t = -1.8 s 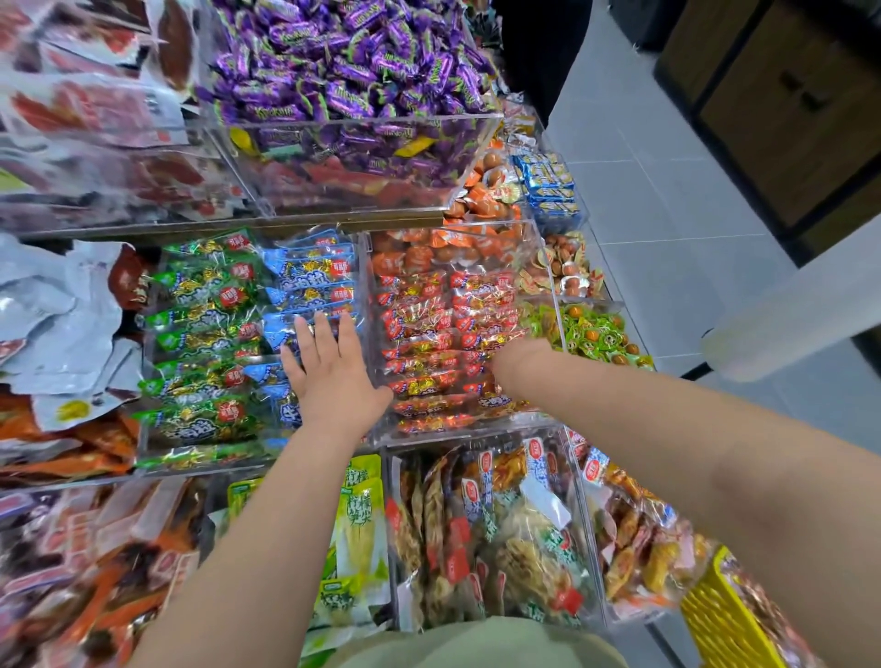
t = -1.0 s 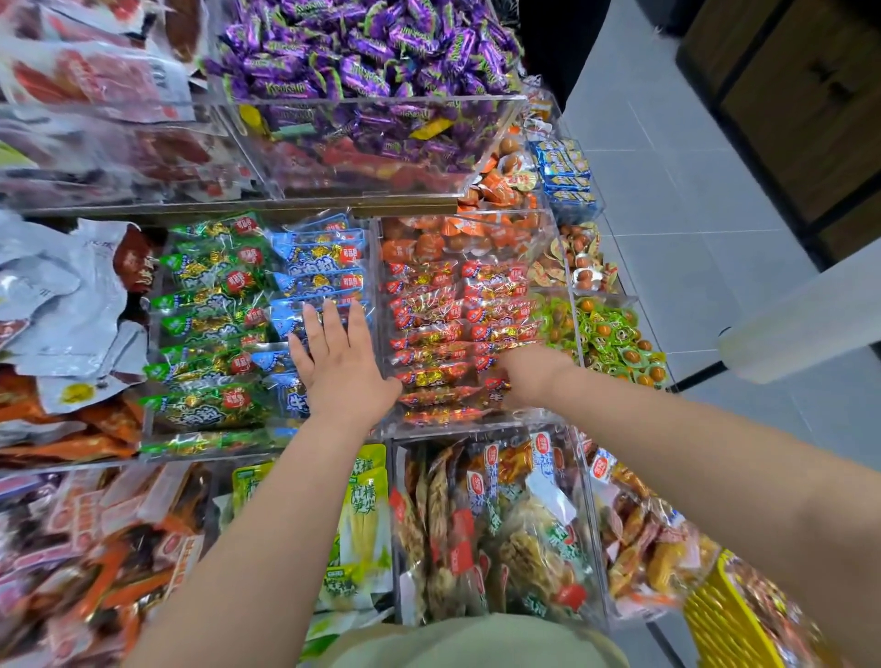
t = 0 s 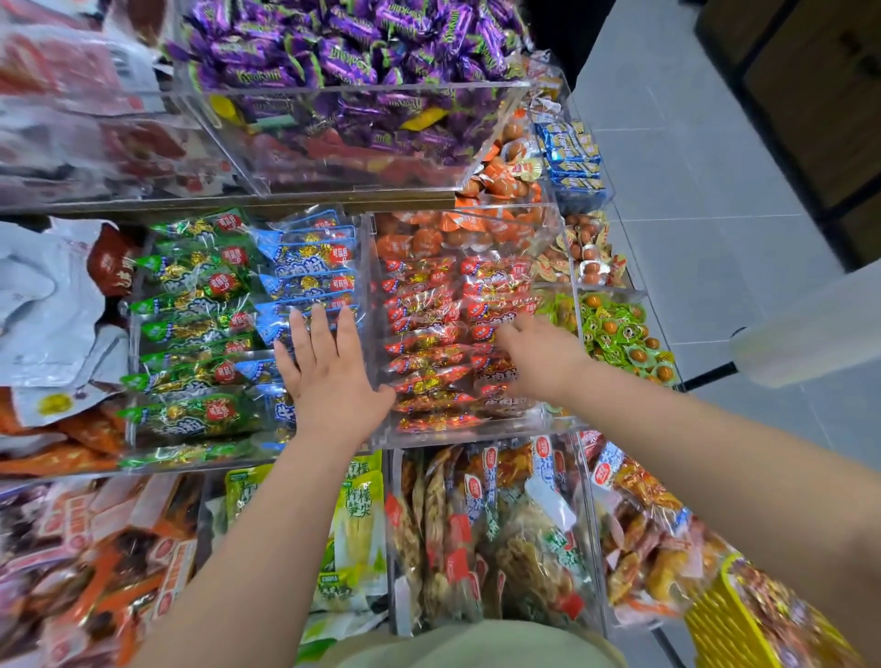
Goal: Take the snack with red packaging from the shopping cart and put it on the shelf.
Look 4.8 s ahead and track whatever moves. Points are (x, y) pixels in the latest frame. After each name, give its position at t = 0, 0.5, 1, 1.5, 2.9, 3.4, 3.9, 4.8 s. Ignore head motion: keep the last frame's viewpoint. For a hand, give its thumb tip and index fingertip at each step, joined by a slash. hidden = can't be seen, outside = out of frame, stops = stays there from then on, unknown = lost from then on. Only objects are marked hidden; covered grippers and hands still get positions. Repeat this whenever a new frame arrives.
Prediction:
yellow shopping cart: (757, 623) (757, 623) (757, 623) (757, 623) (757, 623) outside outside outside
red beef snack packet: hidden hidden hidden hidden (739, 609) (739, 609) (736, 601) (842, 611)
left hand: (387, 384)/(335, 308) (387, 381)/(336, 308) (391, 384)/(336, 307) (415, 373)/(402, 337) outside (776, 567)/(755, 544) (743, 541)/(739, 547) (854, 611)/(836, 600)
right hand: (504, 392)/(502, 343) (478, 406)/(484, 311) (479, 396)/(485, 307) (571, 500)/(565, 493) outside outside (750, 632)/(744, 612) (857, 641)/(820, 622)

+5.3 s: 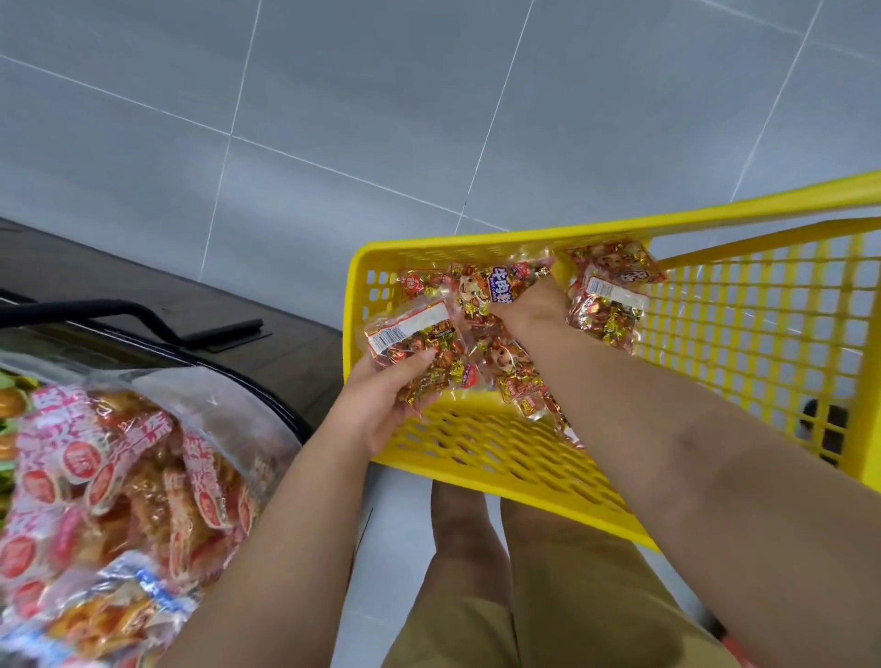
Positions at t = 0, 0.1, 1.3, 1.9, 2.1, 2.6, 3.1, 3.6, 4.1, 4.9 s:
red beef snack packet: (493, 288) (492, 288) (437, 380) (404, 434) (354, 502) outside outside outside outside outside
red beef snack packet: (512, 365) (512, 365) (516, 352) (552, 380) (510, 590) hidden hidden hidden outside outside
left hand: (433, 353)/(423, 327) (426, 354)/(417, 329) (436, 371)/(417, 344) (404, 406)/(400, 382) (347, 462)/(373, 417) outside outside outside outside outside
right hand: (484, 299)/(539, 288) (483, 299)/(532, 298) (504, 364)/(541, 336) (549, 380)/(567, 329) (479, 516)/(468, 416) outside outside outside outside outside

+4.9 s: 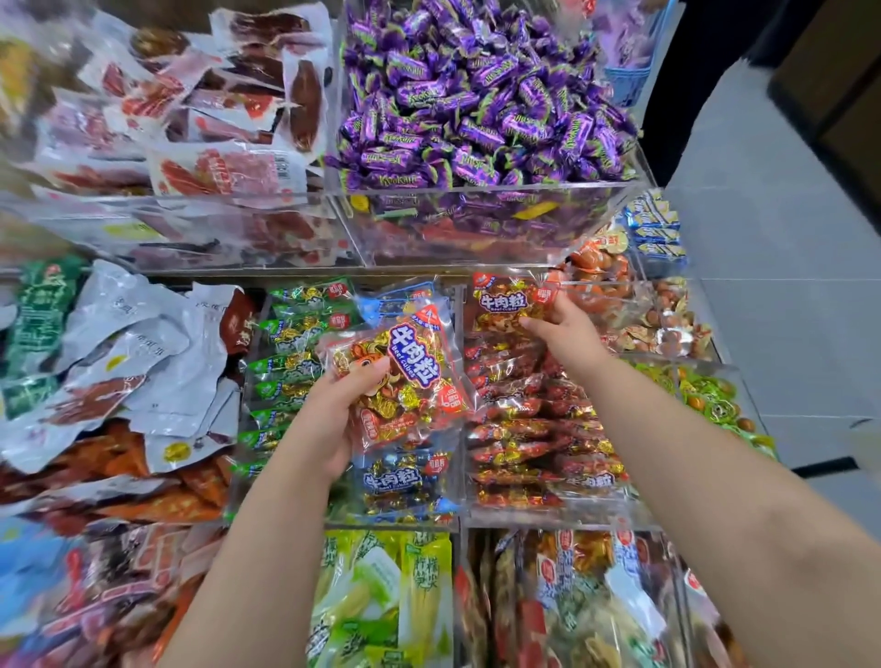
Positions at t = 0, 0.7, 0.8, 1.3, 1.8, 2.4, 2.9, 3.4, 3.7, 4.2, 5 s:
red beef snack packet: hidden hidden hidden hidden (405, 382) (407, 386) (430, 382) (470, 391) (510, 355) (521, 383) (510, 381)
red beef snack packet: (399, 377) (409, 378) (409, 377) (439, 372) (547, 314) (511, 321) (509, 308) stops
red beef snack packet: (509, 304) (508, 303) (505, 303) (508, 287) stops
left hand: (392, 366)/(395, 358) (402, 369)/(404, 360) (403, 369)/(403, 360) (436, 366)/(428, 357) (399, 341)/(380, 354) (403, 354)/(394, 365) (421, 368)/(416, 363) (450, 364)/(442, 363) (447, 348)/(429, 339) (501, 327)/(498, 334) (462, 329)/(466, 339)
right hand: (518, 320)/(527, 300) (538, 311)/(544, 294) (536, 308)/(538, 293) (532, 341)/(522, 347) (564, 318)/(578, 294) (532, 329)/(561, 311) (549, 339)/(557, 331) (491, 450)/(481, 375) (544, 366)/(543, 341) (555, 366)/(533, 336) (524, 389)/(536, 352)

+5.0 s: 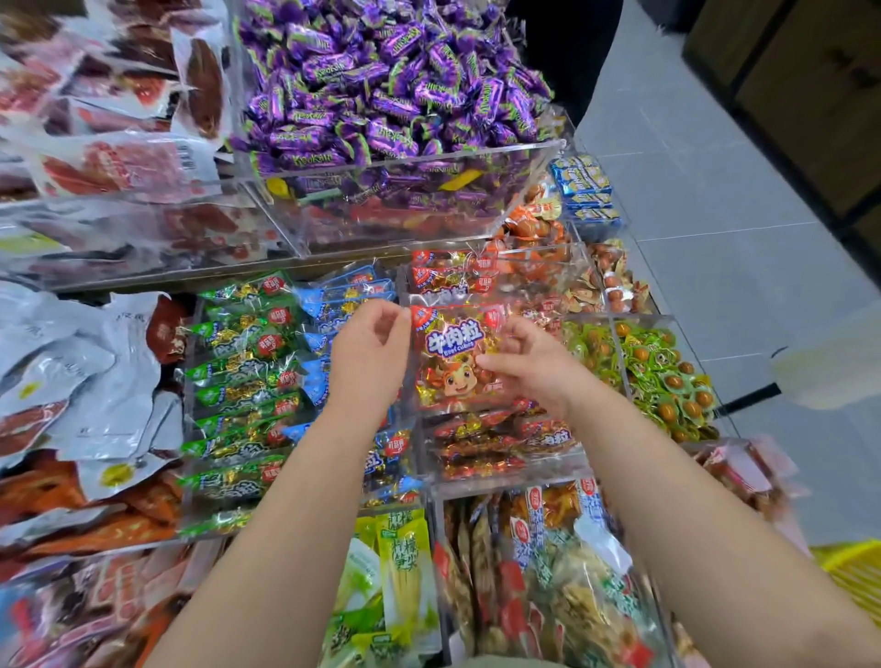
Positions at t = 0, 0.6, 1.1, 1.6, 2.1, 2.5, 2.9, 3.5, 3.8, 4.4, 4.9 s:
yellow shopping cart: (851, 572) (851, 572) (851, 572) (851, 572) (851, 572) (851, 572) (851, 572) (851, 572) (851, 572) (851, 572) outside
red beef snack packet: (458, 353) (454, 323) (460, 327) (456, 323) (459, 329) (459, 329) (459, 329) hidden hidden hidden hidden
left hand: (405, 307)/(410, 316) (430, 382)/(366, 313) (428, 382)/(365, 313) (427, 380)/(365, 313) (427, 381)/(367, 314) (436, 415)/(430, 400) (568, 603)/(578, 603) outside outside (852, 622)/(849, 629) (848, 581)/(831, 561)
right hand: (473, 359)/(484, 323) (462, 329)/(486, 295) (456, 357)/(509, 287) (453, 331)/(501, 262) (493, 315)/(538, 286) (611, 430)/(603, 420) outside outside outside outside outside

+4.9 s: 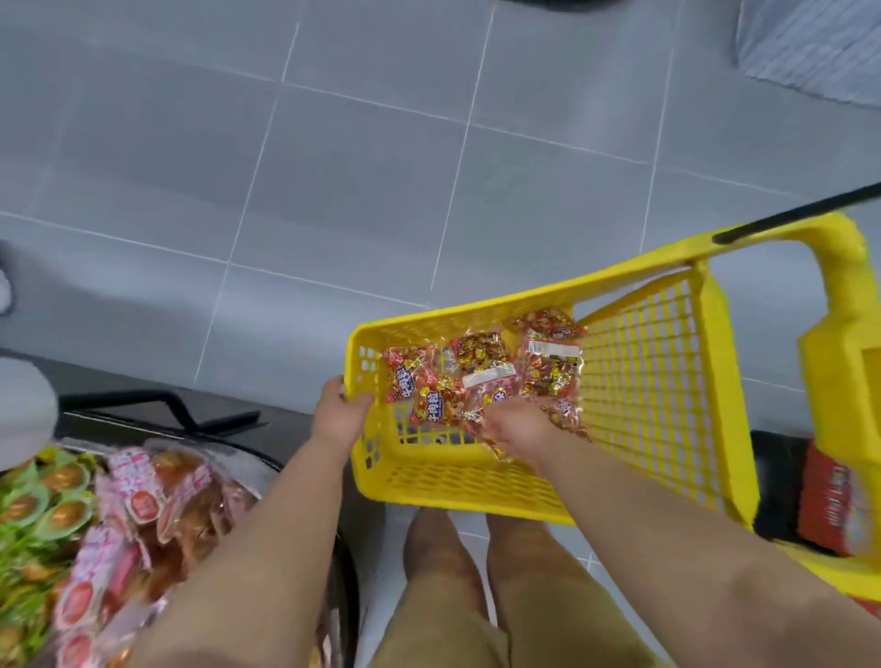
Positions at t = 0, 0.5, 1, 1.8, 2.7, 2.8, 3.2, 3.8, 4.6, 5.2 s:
yellow shopping cart: (592, 399) (543, 394) (535, 397) (563, 393) stops
red beef snack packet: (406, 373) (408, 374) (409, 376) (425, 413) (410, 418) hidden hidden hidden hidden hidden
red beef snack packet: (482, 358) (482, 358) (482, 358) (479, 360) (460, 412) (438, 422) (393, 435) (374, 441) (344, 527) outside
red beef snack packet: (438, 404) (438, 404) (438, 404) (438, 404) (438, 404) (438, 404) (438, 404) (435, 425) (406, 481) outside
left hand: (372, 390)/(359, 381) (360, 383)/(367, 388) (363, 384)/(373, 387) (411, 404)/(405, 399) (409, 402)/(412, 394) (405, 382)/(413, 386) (394, 422)/(371, 409) (375, 431)/(352, 417) (325, 553)/(309, 539) outside
right hand: (494, 421)/(491, 428) (409, 361)/(438, 351) (411, 364)/(435, 348) (494, 352)/(502, 350) (467, 408)/(473, 390) (444, 426)/(447, 418) (443, 400)/(451, 390) (444, 431)/(440, 396) (428, 506)/(418, 454) outside

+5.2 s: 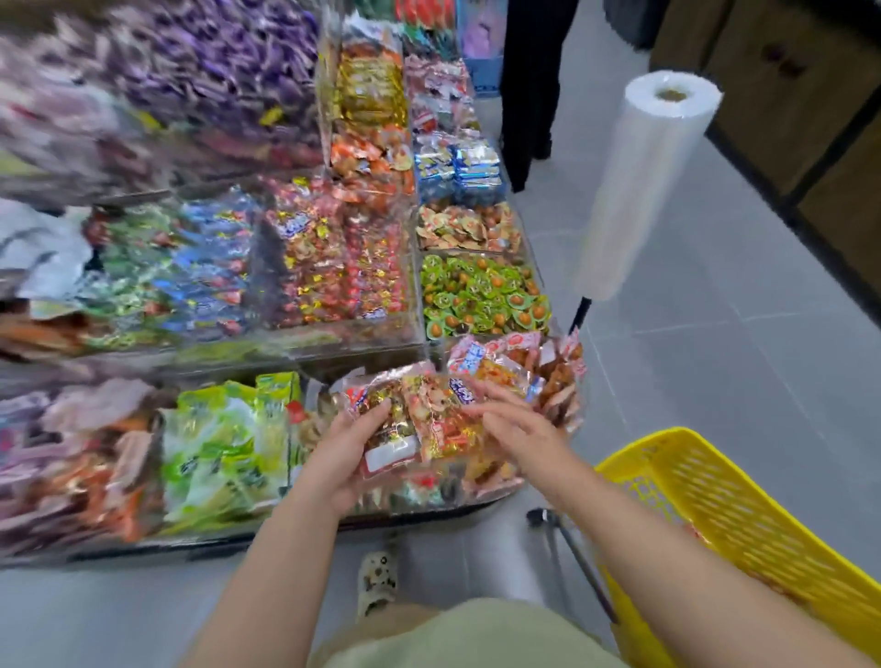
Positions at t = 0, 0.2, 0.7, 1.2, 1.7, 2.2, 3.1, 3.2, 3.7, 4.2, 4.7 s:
red beef snack packet: hidden hidden hidden hidden hidden hidden (209, 248) (214, 254) (204, 264) (208, 261) (230, 252)
red beef snack packet: (381, 424) (301, 424) (182, 347) (202, 291) (201, 264) (202, 263) (278, 246) (304, 222) (294, 250) (299, 245) (296, 233)
red beef snack packet: (443, 410) (315, 409) (128, 317) (222, 207) (251, 227) (230, 207) (179, 169) stops
left hand: (396, 405)/(387, 410) (310, 405)/(311, 408) (186, 329)/(182, 336) (180, 264)/(191, 277) (180, 243)/(188, 252) (185, 247)/(193, 251) (217, 216)/(218, 235) (208, 232)/(207, 240) (184, 246)/(186, 249) (191, 246)/(192, 243) (219, 241)/(221, 231)
right hand: (473, 426)/(461, 409) (382, 411)/(392, 360) (258, 357)/(274, 345) (320, 228)/(322, 227) (299, 226)/(331, 204) (297, 247)/(314, 192) (276, 238)/(303, 228) (301, 222)/(322, 209) (281, 271)/(310, 247) (281, 258)/(321, 223) (275, 246)/(306, 205)

